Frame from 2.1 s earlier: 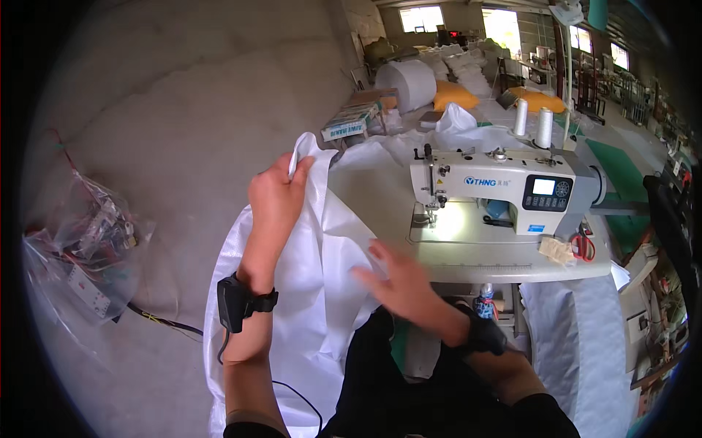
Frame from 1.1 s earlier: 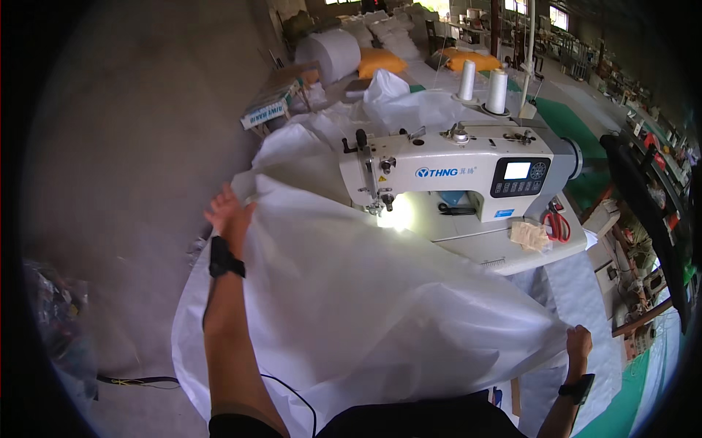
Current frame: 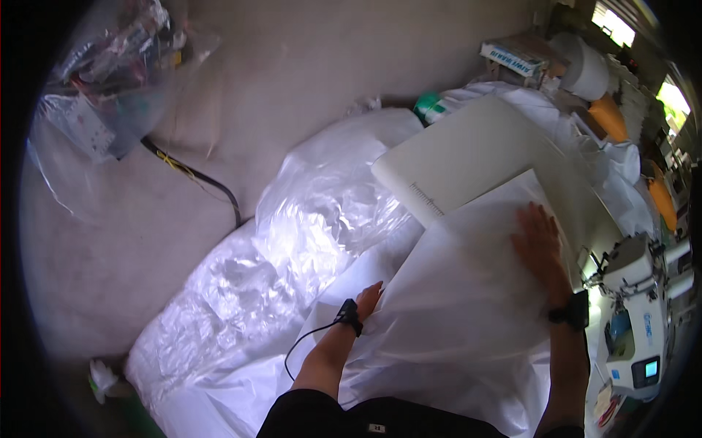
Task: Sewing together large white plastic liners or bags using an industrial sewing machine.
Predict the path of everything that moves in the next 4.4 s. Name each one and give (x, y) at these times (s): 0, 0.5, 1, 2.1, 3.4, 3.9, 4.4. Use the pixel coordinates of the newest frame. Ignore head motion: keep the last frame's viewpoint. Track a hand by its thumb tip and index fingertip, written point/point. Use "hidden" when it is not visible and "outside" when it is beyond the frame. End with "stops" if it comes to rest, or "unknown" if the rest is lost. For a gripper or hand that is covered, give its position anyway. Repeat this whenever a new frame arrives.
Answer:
white woven bag sheet: (461, 301) (462, 289) hidden (451, 285) outside stops
clear plastic liner: (291, 235) (291, 235) (297, 240) (328, 209) (495, 408) outside (519, 424)
left hand: (383, 289)/(380, 280) (361, 236)/(358, 229) (357, 232)/(351, 227) (313, 115)/(318, 118) (549, 386)/(564, 377) (571, 379)/(593, 364) (556, 342)/(565, 306)

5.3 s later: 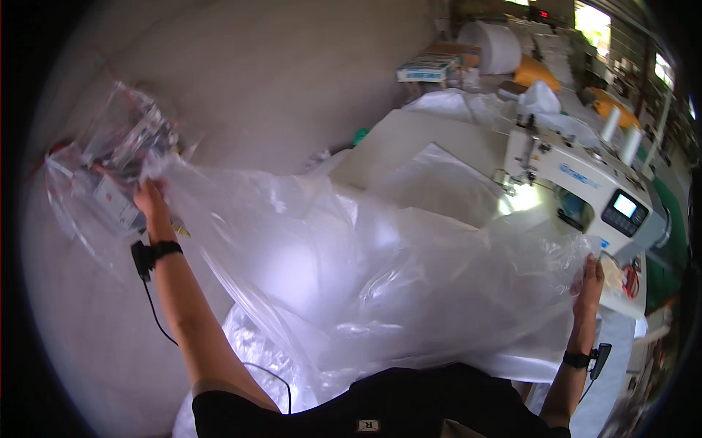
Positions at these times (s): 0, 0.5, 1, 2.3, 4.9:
clear plastic liner: (362, 268) (256, 325) (247, 286) (298, 280) (306, 229)
right hand: (591, 257)/(584, 256) (391, 177)/(388, 188) (380, 45)/(373, 46) (378, 93)/(359, 93) (431, 150)/(426, 135)

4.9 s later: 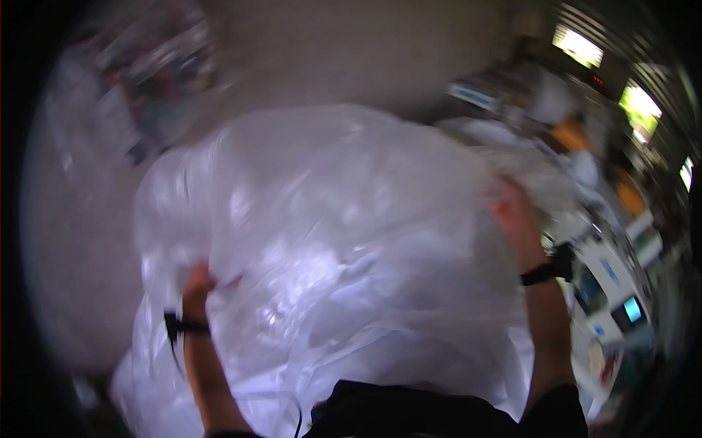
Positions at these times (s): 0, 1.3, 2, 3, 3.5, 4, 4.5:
white woven bag sheet: (439, 312) (439, 312) (439, 312) (473, 334) (461, 319) (445, 312) (451, 315)
clear plastic liner: (340, 230) (470, 318) (468, 329) (466, 322) (455, 306) (441, 302) (452, 308)
left hand: (216, 245)/(207, 233) (516, 347)/(513, 350) (356, 123)/(352, 121) (463, 227)/(452, 206) (479, 270)/(493, 252) (485, 247)/(487, 232) (511, 253)/(510, 247)
right hand: (495, 194)/(495, 175) (515, 339)/(520, 321) outside (527, 355)/(536, 338) (527, 355)/(526, 355) (482, 308)/(506, 284) (487, 311)/(509, 286)

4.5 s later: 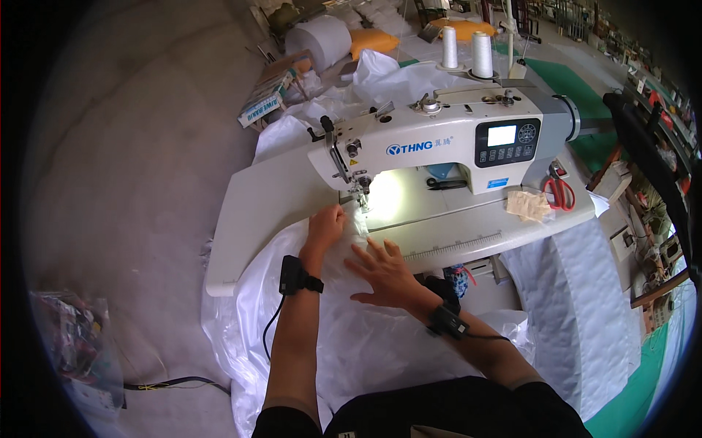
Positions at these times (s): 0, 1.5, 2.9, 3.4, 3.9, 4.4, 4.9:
white woven bag sheet: (346, 318) (379, 351) (365, 318) (356, 317) (353, 316) (346, 335) (331, 346)
clear plastic liner: (335, 318) (366, 337) (356, 317) (346, 318) (346, 318) (337, 329) (326, 335)
left hand: (346, 218)/(341, 215) (369, 235)/(364, 237) (363, 215)/(362, 209) (364, 218)/(364, 210) (357, 217)/(361, 211) (343, 251)/(347, 241) (417, 370)/(414, 353)
right hand: (356, 296)/(350, 261) (379, 253)/(377, 256) (376, 241)/(377, 232) (363, 239)/(364, 237) (364, 231)/(366, 230) (381, 284)/(382, 285) (387, 308)/(385, 307)

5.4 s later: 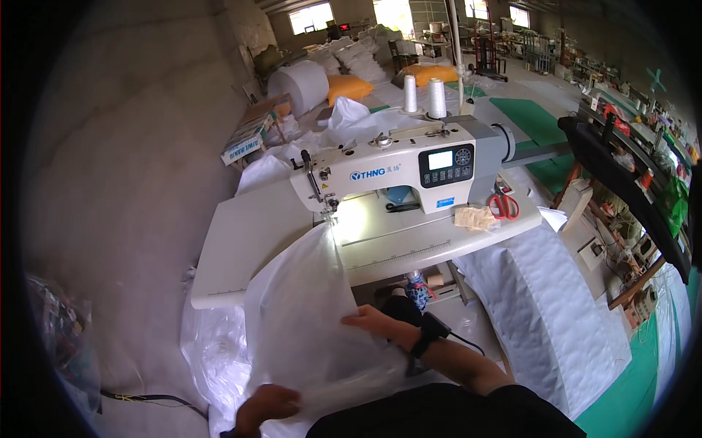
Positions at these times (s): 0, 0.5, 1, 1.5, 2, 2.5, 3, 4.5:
white woven bag sheet: (307, 328) (305, 354) (301, 341) (296, 335) (307, 324) (305, 304) (302, 279) (267, 294)
clear plastic liner: (307, 334) (304, 359) (291, 346) (292, 340) (308, 335) (311, 318) (307, 295) (252, 295)
left hand: (298, 408)/(299, 401) (296, 404)/(295, 392) (336, 327)/(327, 323) (357, 332)/(352, 330) (290, 303)/(282, 290) (284, 269)/(277, 259) (276, 241)/(270, 235) (166, 280)/(162, 274)
right hand: (342, 323)/(339, 319) (343, 321)/(338, 324) (351, 319)/(347, 325) (350, 308)/(349, 308) (346, 303)/(347, 277) (340, 269)/(342, 250) (333, 247)/(336, 240) (371, 344)/(368, 348)

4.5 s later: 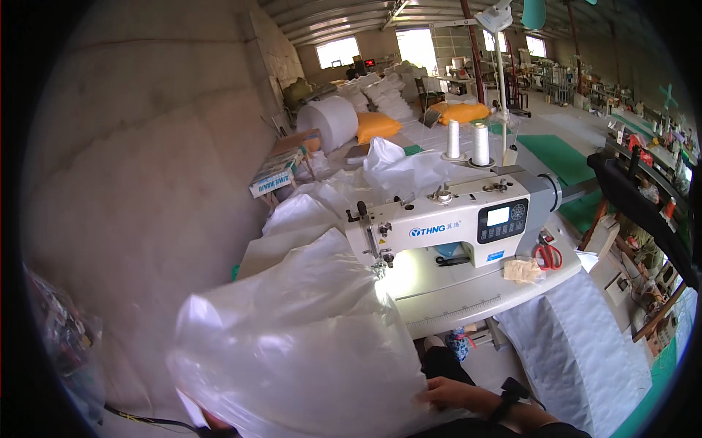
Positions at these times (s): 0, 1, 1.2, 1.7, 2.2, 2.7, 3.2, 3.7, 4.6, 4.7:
white woven bag sheet: (307, 345) (294, 335) (294, 351) (298, 355) (299, 351) (298, 347) (297, 348) (301, 341) (305, 314) (305, 315)
clear plastic liner: (291, 345) (276, 330) (282, 346) (281, 350) (288, 345) (286, 340) (286, 341) (285, 340) (290, 313) (289, 314)
left hand: (191, 316)/(187, 308) (309, 357)/(293, 339) (273, 363)/(253, 351) (361, 387)/(350, 371) (371, 386)/(367, 384) (377, 388)/(375, 384) (373, 318)/(381, 308) (341, 341)/(341, 329) (310, 301)/(302, 292) (309, 299)/(301, 291)
right hand: (417, 397)/(412, 400) (341, 398)/(336, 398) (354, 400)/(348, 400) (369, 389)/(361, 387) (379, 376)/(375, 378) (380, 359)/(373, 359) (390, 362)/(388, 354) (392, 363)/(395, 337) (383, 299)/(384, 291) (383, 299)/(385, 292)

